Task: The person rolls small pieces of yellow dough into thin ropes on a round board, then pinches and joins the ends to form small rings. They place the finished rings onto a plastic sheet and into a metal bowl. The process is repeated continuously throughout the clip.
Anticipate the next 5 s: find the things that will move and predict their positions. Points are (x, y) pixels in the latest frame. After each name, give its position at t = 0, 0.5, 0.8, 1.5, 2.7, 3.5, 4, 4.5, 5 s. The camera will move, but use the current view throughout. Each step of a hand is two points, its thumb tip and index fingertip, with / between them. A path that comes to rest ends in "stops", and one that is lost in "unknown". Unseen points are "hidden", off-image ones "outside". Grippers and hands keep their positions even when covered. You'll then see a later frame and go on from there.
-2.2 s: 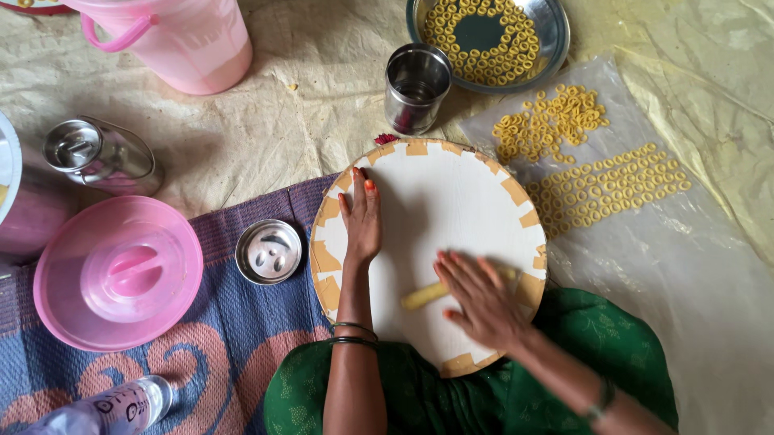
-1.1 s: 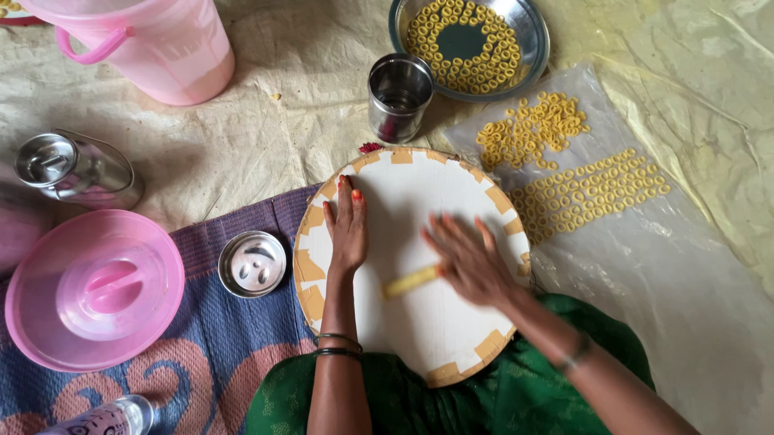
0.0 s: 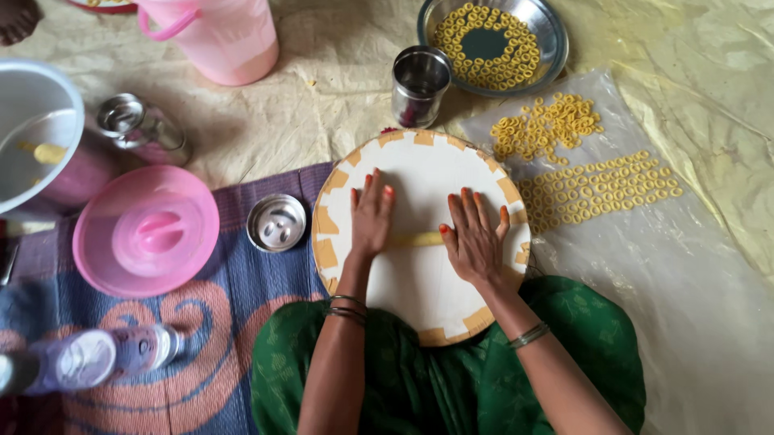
yellow dough rope: (423, 239) (439, 237) (439, 212) (444, 220) (442, 212) (433, 201) (438, 213) (444, 228) (438, 194)
left hand: (392, 188)/(375, 169) (440, 252)/(410, 214) (423, 187)/(385, 160) (435, 211)/(403, 175) (438, 201)/(412, 162) (456, 167)/(417, 139) (474, 214)/(454, 172) (485, 233)/(456, 195) (483, 171)/(457, 132)
right hand: (444, 226)/(453, 197) (487, 211)/(490, 188) (513, 198)/(523, 184) (511, 198)/(515, 188) (509, 196)/(520, 189) (516, 199)/(523, 190) (519, 199)/(524, 193) (521, 202)/(523, 195) (524, 205)/(524, 198)

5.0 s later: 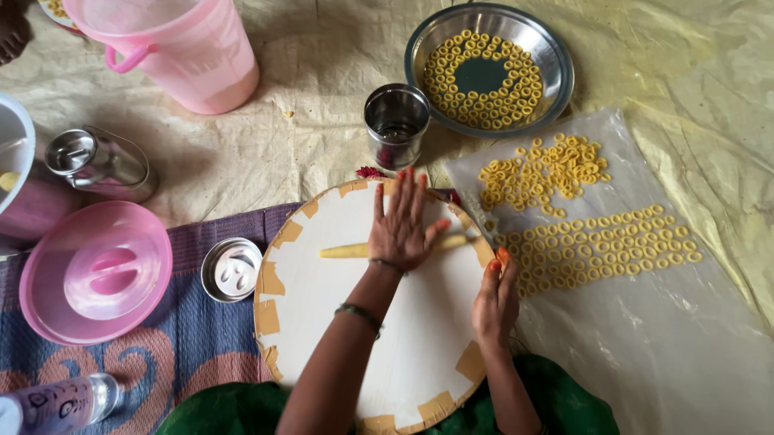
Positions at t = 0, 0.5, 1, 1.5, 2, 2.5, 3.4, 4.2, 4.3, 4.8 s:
yellow dough rope: (395, 247) (399, 315) (395, 247) (403, 289) (396, 253) (399, 261) (400, 246) (399, 277) (396, 257) (399, 273)
left hand: (448, 222)/(420, 175) (460, 365)/(437, 304) (454, 211)/(418, 172) (483, 339)/(465, 286) (475, 241)/(450, 198) (486, 272)/(460, 224) (436, 197)/(399, 158) (425, 266)/(393, 218) (420, 224)/(386, 181) (429, 268)/(401, 216)
right hand: (496, 265)/(502, 251) (503, 263)/(503, 251) (511, 260)/(508, 248) (522, 260)/(502, 248) (525, 259)/(503, 247) (521, 256)/(501, 245) (521, 253)/(503, 245) (515, 249)/(498, 240) stops

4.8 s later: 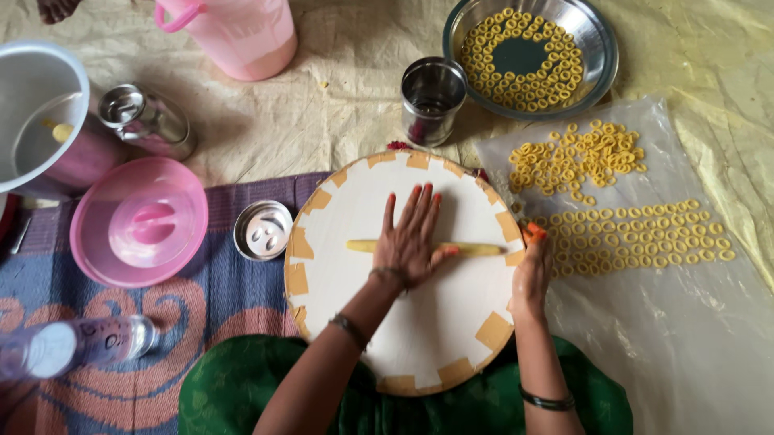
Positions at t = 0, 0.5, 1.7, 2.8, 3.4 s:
yellow dough rope: (426, 248) (425, 272) (421, 270) (418, 266) (417, 234)
left hand: (457, 245)/(432, 191) (436, 285)/(410, 232) (413, 267)/(390, 218) (454, 273)/(426, 222) (459, 213)/(439, 162)

